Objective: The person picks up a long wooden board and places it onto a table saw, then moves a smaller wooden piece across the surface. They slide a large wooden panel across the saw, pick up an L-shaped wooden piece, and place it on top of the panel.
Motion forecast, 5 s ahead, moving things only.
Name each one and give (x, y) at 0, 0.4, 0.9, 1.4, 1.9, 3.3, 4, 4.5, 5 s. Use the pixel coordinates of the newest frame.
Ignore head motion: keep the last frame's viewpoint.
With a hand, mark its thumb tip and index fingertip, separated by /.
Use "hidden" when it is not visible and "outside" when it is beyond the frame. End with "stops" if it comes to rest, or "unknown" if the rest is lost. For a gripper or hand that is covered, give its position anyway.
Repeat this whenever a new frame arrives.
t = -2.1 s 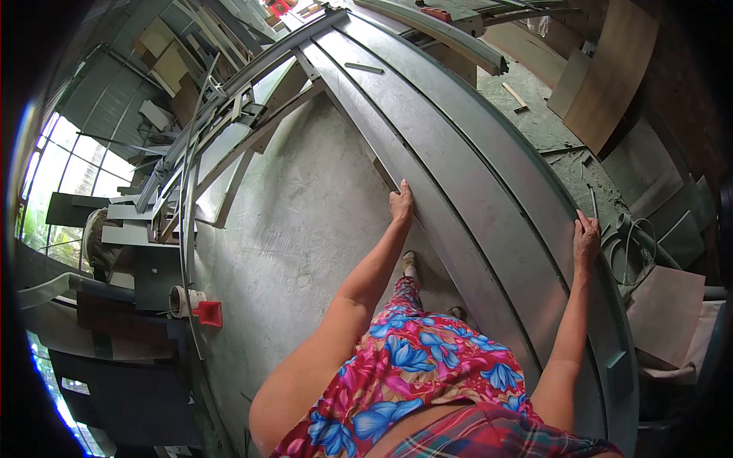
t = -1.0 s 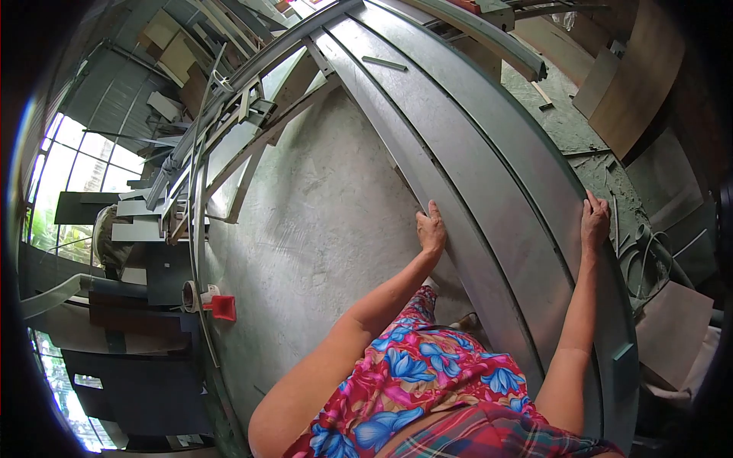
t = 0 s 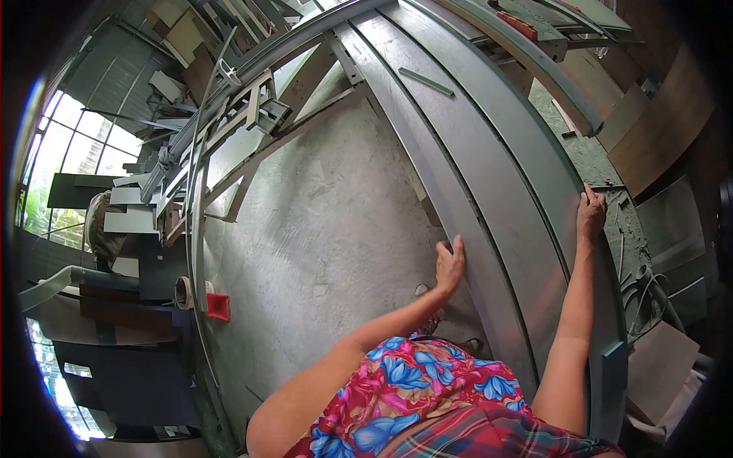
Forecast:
long thin L-shaped dark green board: (575, 172) (555, 145) (541, 136) (523, 114) (507, 96) (478, 65) (474, 57) (472, 54) (477, 62)
grey metal sliding saw table with outrigger frame: (515, 200) (491, 173) (478, 162) (464, 140) (454, 128) (435, 103) (434, 101) (433, 99) (437, 110)
left hand: (457, 238)/(447, 244) (414, 147)/(407, 160) (412, 148)/(408, 160) (414, 150)/(407, 159) (417, 151)/(409, 159) (414, 147)/(410, 154) (412, 146)/(408, 152) (411, 146)/(408, 153) (408, 151)/(404, 160)
right hand: (584, 195)/(587, 184) (562, 160)/(564, 149) (529, 113)/(530, 105) (510, 94)/(512, 86) (494, 79)/(496, 72) (482, 66)/(482, 59) (474, 59)/(476, 53) (470, 56)/(478, 48) (497, 85)/(501, 81)

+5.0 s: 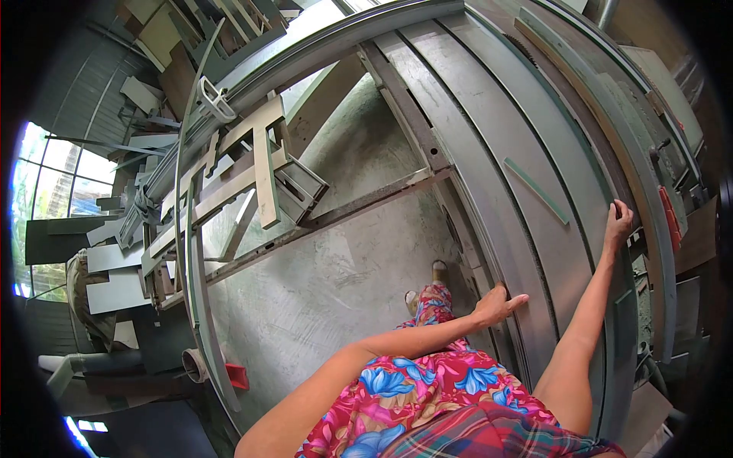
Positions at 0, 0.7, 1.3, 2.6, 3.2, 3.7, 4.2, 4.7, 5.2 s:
long thin L-shaped dark green board: (594, 160) (587, 149) (572, 120) (552, 88) (534, 65) (524, 56) (513, 46) (498, 32) (480, 18)
grey metal sliding saw table with outrigger frame: (550, 229) (552, 232) (553, 243) (515, 193) (518, 190) (515, 190) (514, 193) (513, 184) (515, 180)
left hand: (523, 297)/(505, 293) (527, 298)/(514, 295) (526, 295)/(510, 292) (424, 162)/(416, 170) (425, 161)/(418, 169) stops
right hand: (614, 205)/(618, 199) (618, 213)/(625, 206) (606, 174)/(610, 166) (565, 123)/(580, 116) (576, 160)/(596, 141) (560, 132)/(580, 118) (546, 114)/(555, 100) (523, 83)/(529, 71) (500, 56)/(505, 46)

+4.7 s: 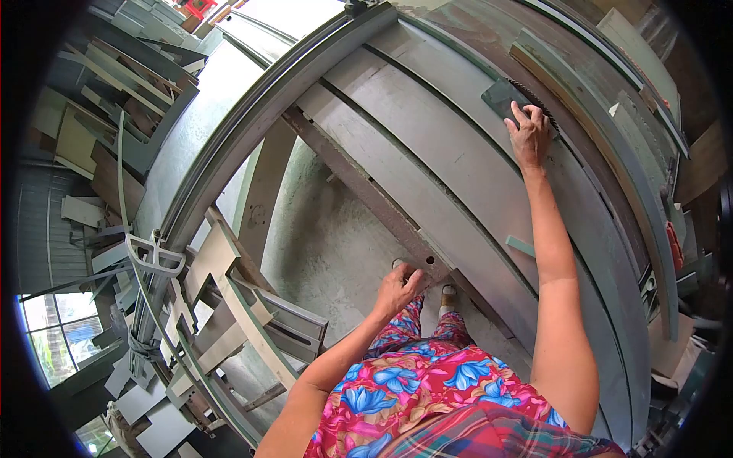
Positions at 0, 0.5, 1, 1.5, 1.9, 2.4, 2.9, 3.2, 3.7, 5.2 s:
long thin L-shaped dark green board: (464, 53) (431, 33) (394, 15) (371, 6) outside outside hidden (441, 453) outside (232, 427)
grey metal sliding saw table with outrigger frame: (504, 218) (502, 208) (497, 195) (494, 180) (496, 181) (506, 182) (558, 259) stops
left hand: (420, 272)/(413, 273) (421, 273)/(418, 272) (420, 273)/(413, 271) (418, 274)/(411, 272) (418, 275)/(412, 272) (414, 278)/(406, 268) (475, 364)/(452, 324) (561, 419)/(507, 363) outside/(249, 453) outside
right hand: (510, 122)/(516, 105) (471, 84)/(474, 68) (437, 51)/(441, 28) (439, 43)/(439, 14) (471, 31)/outside (609, 66)/(621, 22) (633, 341)/(670, 323) (520, 429)/(547, 397) outside (395, 452)/(390, 437)

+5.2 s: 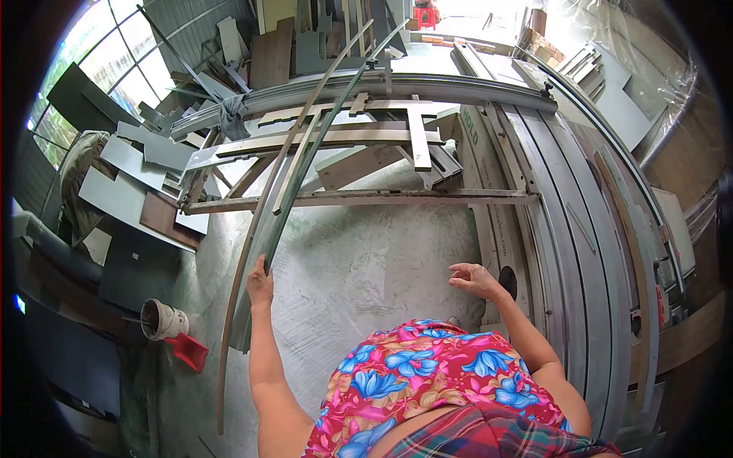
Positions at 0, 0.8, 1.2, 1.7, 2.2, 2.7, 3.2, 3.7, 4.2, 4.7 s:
long thin L-shaped dark green board: (302, 172) (291, 182) (278, 188) (267, 190) (269, 192) (277, 185) (277, 181) (267, 176) (274, 171) (296, 147)
left hand: (270, 270)/(262, 256) (261, 260)/(253, 259) (254, 255)/(247, 252) (245, 253)/(237, 249) (244, 254)/(241, 254) (250, 260)/(241, 254) (245, 249)/(237, 249) (228, 248)/(220, 245) (234, 260)/(221, 249) (234, 252)/(221, 248)
right hand: (453, 282)/(453, 270) (450, 293)/(451, 281) (451, 298)/(454, 287) (447, 300)/(448, 289) (447, 303)/(449, 293) (447, 306)/(450, 297) unknown

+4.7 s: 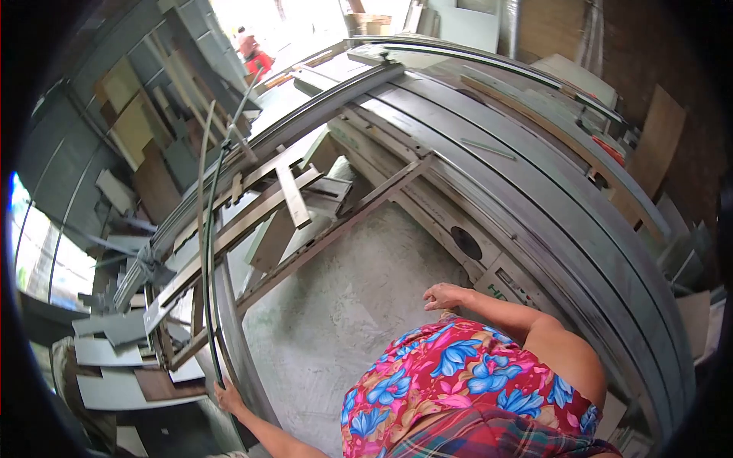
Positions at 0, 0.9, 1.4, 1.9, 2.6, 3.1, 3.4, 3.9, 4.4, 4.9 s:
long thin L-shaped dark green board: (210, 263) (228, 269) stops
grey metal sliding saw table with outrigger frame: (550, 189) (550, 189) (550, 189) (550, 189) (550, 189) (550, 189) (570, 221) (557, 218) (531, 202) (526, 195)
left hand: (224, 379)/(213, 382) (330, 356)/(317, 353) (364, 404)/(354, 406) (374, 381)/(363, 379) (367, 393)/(365, 394) (376, 386)/(373, 387) (423, 368)/(419, 370) (499, 274)/(492, 276) (538, 247)/(528, 261) (537, 246)/(531, 260)
right hand: (427, 310)/(427, 298) (476, 305)/(474, 294) (523, 359)/(526, 353) (539, 379)/(540, 380) (546, 365)/(549, 361) (564, 311)/(574, 296) (584, 293)/(594, 270) (565, 282)/(571, 257) (544, 261)/(552, 242) (546, 265)/(554, 245)

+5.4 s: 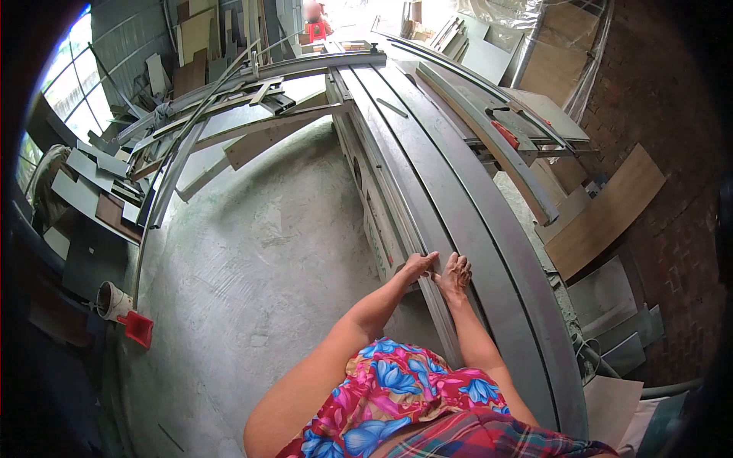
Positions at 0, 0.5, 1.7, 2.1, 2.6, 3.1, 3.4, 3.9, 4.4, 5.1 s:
grey metal sliding saw table with outrigger frame: (458, 195) (468, 215) (482, 271) (481, 281) (483, 301) (482, 285) (472, 268) (467, 239) (466, 220) (466, 220)
left hand: (438, 252)/(431, 264) (444, 276)/(437, 289) (454, 332)/(445, 335) (439, 362)/(428, 368) (288, 449)/(294, 441) (304, 413)/(306, 417) (306, 411)/(309, 416) (314, 424)/(318, 428) (310, 435)/(314, 439) outside
right hand: (436, 274)/(455, 258) (442, 300)/(462, 285) (451, 357)/(473, 345) (458, 372)/(479, 357) (467, 383)/(488, 365) (477, 382)/(495, 364) (484, 379)/(502, 359) (496, 374)/(511, 352) stops

